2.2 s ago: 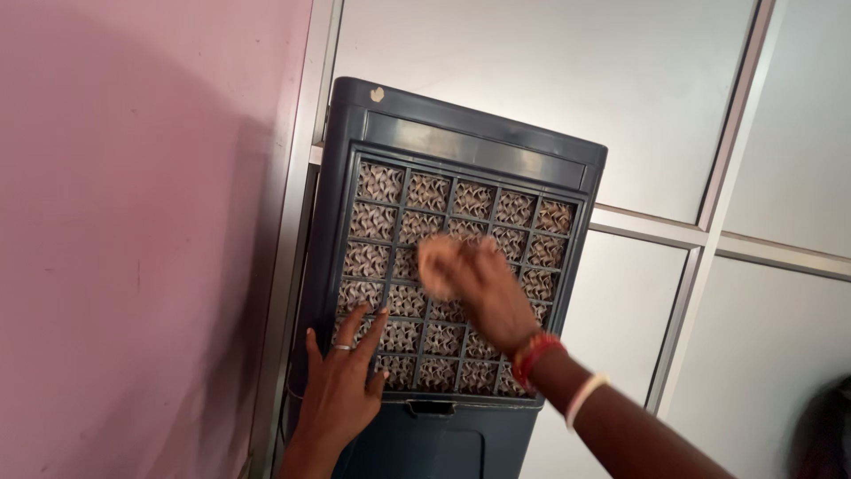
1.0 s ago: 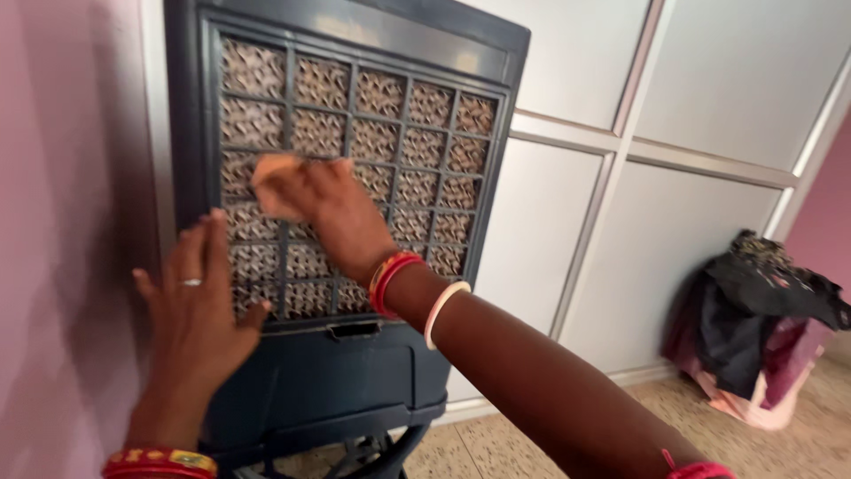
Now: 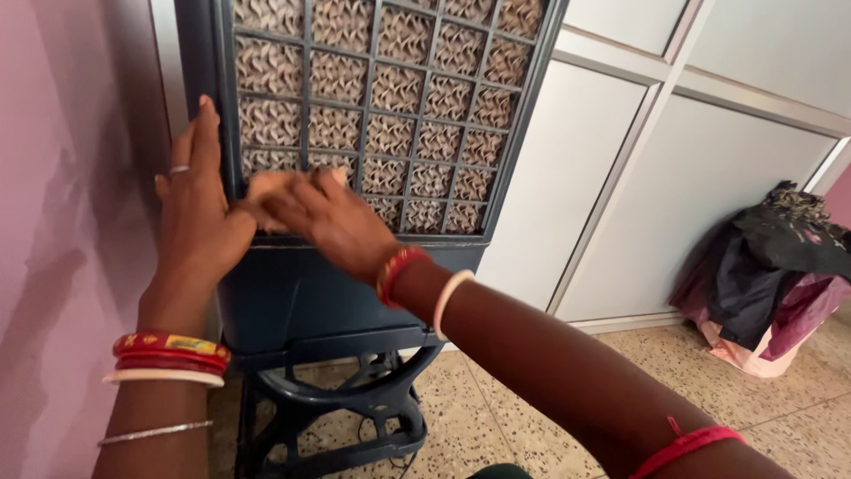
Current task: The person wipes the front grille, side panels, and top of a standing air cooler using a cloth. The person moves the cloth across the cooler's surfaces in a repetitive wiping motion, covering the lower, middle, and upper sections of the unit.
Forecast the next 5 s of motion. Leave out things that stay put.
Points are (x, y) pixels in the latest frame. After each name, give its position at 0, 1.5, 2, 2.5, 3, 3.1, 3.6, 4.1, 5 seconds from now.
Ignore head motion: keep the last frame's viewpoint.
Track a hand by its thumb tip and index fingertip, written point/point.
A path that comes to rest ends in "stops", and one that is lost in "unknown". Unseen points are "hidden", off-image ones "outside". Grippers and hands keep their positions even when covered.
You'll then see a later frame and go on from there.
orange cloth: (279, 197) (472, 247) (405, 255) (424, 272) (491, 273) (473, 274) (448, 255) (434, 223) (390, 242)
left hand: (260, 209)/(203, 100) (299, 287)/(285, 184) (312, 299)/(321, 200) (316, 314)/(343, 223) (315, 323)/(343, 233) (315, 324)/(342, 234) (314, 325)/(341, 233) (314, 327)/(341, 230) (307, 319)/(296, 225)
right hand: (310, 217)/(262, 192) (472, 281)/(465, 240) (425, 286)/(394, 248) (433, 298)/(427, 260) (487, 295)/(500, 267) (471, 296)/(482, 265) (460, 292)/(457, 245) (443, 271)/(432, 216) (390, 284)/(375, 230)

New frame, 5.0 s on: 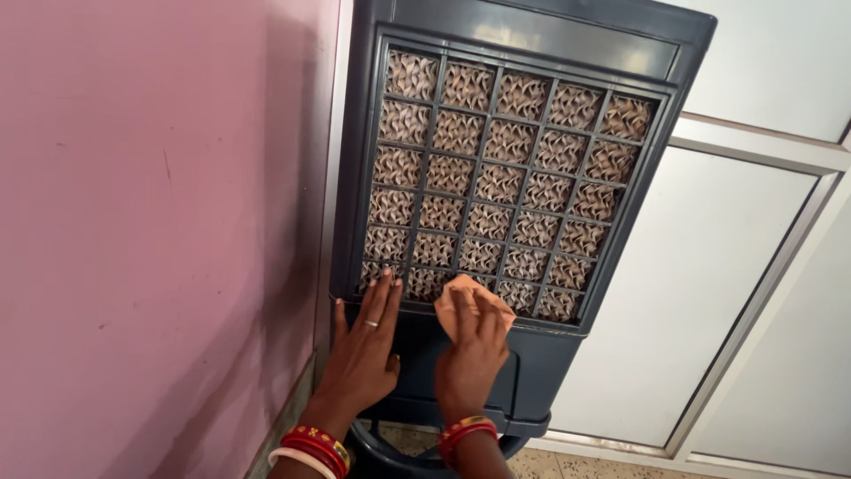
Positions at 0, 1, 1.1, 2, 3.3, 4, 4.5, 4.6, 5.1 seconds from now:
orange cloth: (472, 305) (409, 303) (406, 307) (516, 314) (515, 329) (501, 317) (530, 299) (526, 299) (533, 276)
left hand: (392, 358)/(398, 278) (371, 359)/(370, 285) (369, 360)/(369, 285) (432, 362)/(436, 289) (431, 371)/(436, 294) (431, 378)/(435, 296) (430, 379)/(435, 295) (427, 375)/(432, 294) (418, 330)/(407, 257)
right hand: (467, 343)/(461, 292) (422, 337)/(398, 296) (400, 336)/(379, 293) (522, 350)/(511, 305) (524, 362)/(516, 316) (514, 356)/(516, 309) (527, 335)/(547, 286) (522, 332)/(544, 293) (525, 308)/(534, 260)

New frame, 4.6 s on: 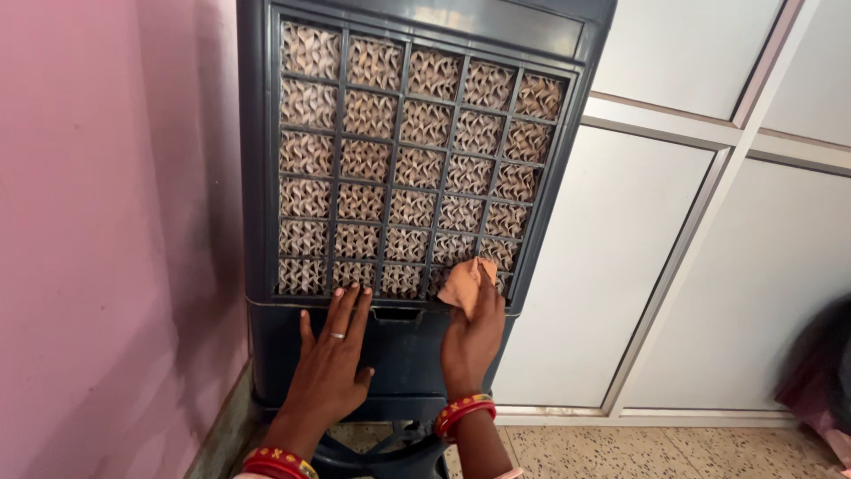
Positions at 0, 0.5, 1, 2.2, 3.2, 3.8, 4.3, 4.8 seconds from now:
orange cloth: (465, 283) (469, 259) (470, 243) (377, 288) (361, 283) (380, 270) (365, 224) (320, 117)
left hand: (369, 371)/(368, 287) (356, 325)/(337, 250) (342, 330)/(336, 252) (338, 336)/(326, 253) (327, 332)/(316, 250) (322, 324)/(297, 239) (321, 328)/(290, 242) (316, 329)/(286, 246)
right hand: (464, 316)/(483, 275) (464, 292)/(468, 243) (465, 280)/(471, 225) (368, 321)/(356, 286) (360, 305)/(347, 265) (386, 301)/(359, 260) (381, 254)/(342, 223) (340, 167)/(291, 119)

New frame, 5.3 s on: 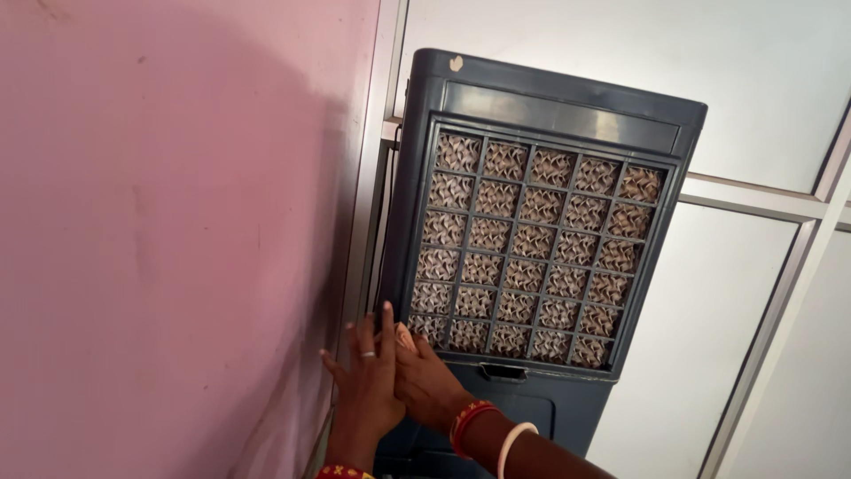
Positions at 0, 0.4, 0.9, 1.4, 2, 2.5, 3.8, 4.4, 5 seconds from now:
orange cloth: (406, 339) (397, 276) (458, 369) (438, 350) (494, 237) (486, 196) (476, 93) (616, 126) (444, 73)
left hand: (400, 389)/(375, 304) (397, 367)/(354, 282) (417, 410)/(390, 309) (419, 412)/(400, 313) (442, 367)/(424, 272) (445, 246)/(451, 141) (413, 146)/(416, 47) (426, 160)/(416, 43) (425, 159)/(409, 38)
right hand: (400, 390)/(384, 366) (413, 322)/(380, 291) (478, 406)/(442, 384) (448, 382)/(417, 353) (519, 276)/(469, 241) (514, 226)/(467, 190) (487, 125)/(468, 93) (605, 146)/(614, 115) (434, 112)/(429, 50)

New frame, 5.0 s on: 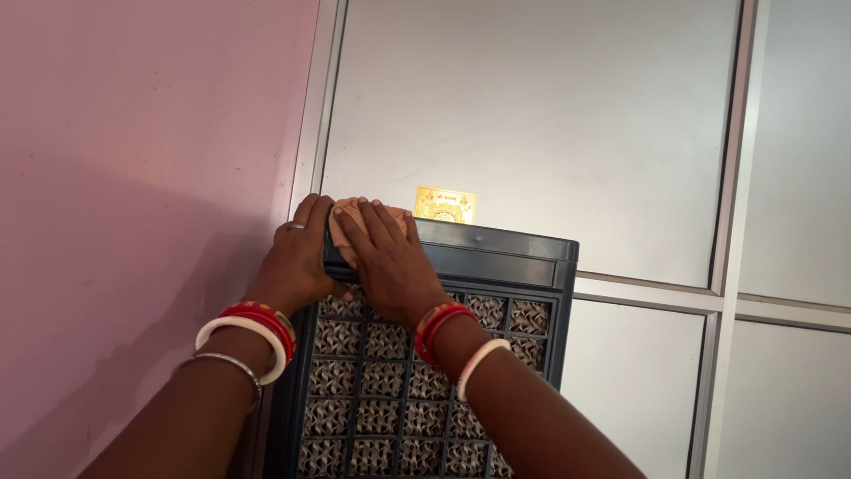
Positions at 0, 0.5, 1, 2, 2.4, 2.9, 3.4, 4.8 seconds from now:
orange cloth: (359, 226) (516, 252) (427, 227) (529, 250) (388, 233) (412, 242) (521, 253) (486, 249)
right hand: (353, 261)/(342, 209) (517, 268)/(518, 225) (430, 247)/(420, 207) (533, 273)/(529, 228) (412, 263)/(379, 218) (427, 271)/(404, 226) (522, 274)/(518, 230) (496, 265)/(482, 225)

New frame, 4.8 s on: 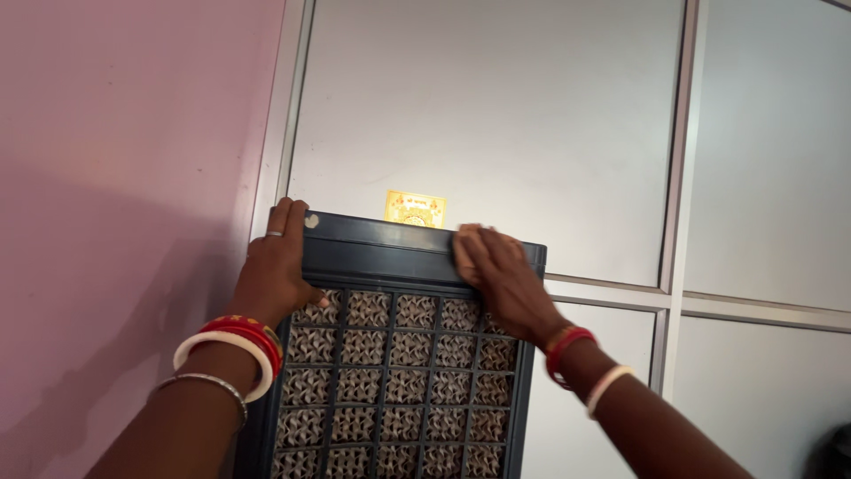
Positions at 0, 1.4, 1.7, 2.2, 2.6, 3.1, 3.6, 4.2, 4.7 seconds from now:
orange cloth: (468, 253) (431, 242) (329, 229) (433, 248) (521, 260) (535, 326) (517, 477) (533, 269) (473, 253)
left hand: (324, 308)/(302, 206) (320, 308)/(298, 202) (323, 306)/(293, 200) (320, 308)/(296, 203) (404, 312)/(386, 210) (443, 333)/(428, 222) (449, 332)/(430, 222) (441, 335)/(432, 224) (415, 311)/(393, 210)
right hand: (479, 268)/(464, 228) (442, 265)/(416, 222) (337, 279)/(311, 214) (443, 273)/(428, 226) (520, 273)/(531, 233) (527, 329)/(552, 306) (506, 468)/(533, 447) (525, 275)/(555, 248) (483, 278)/(482, 228)

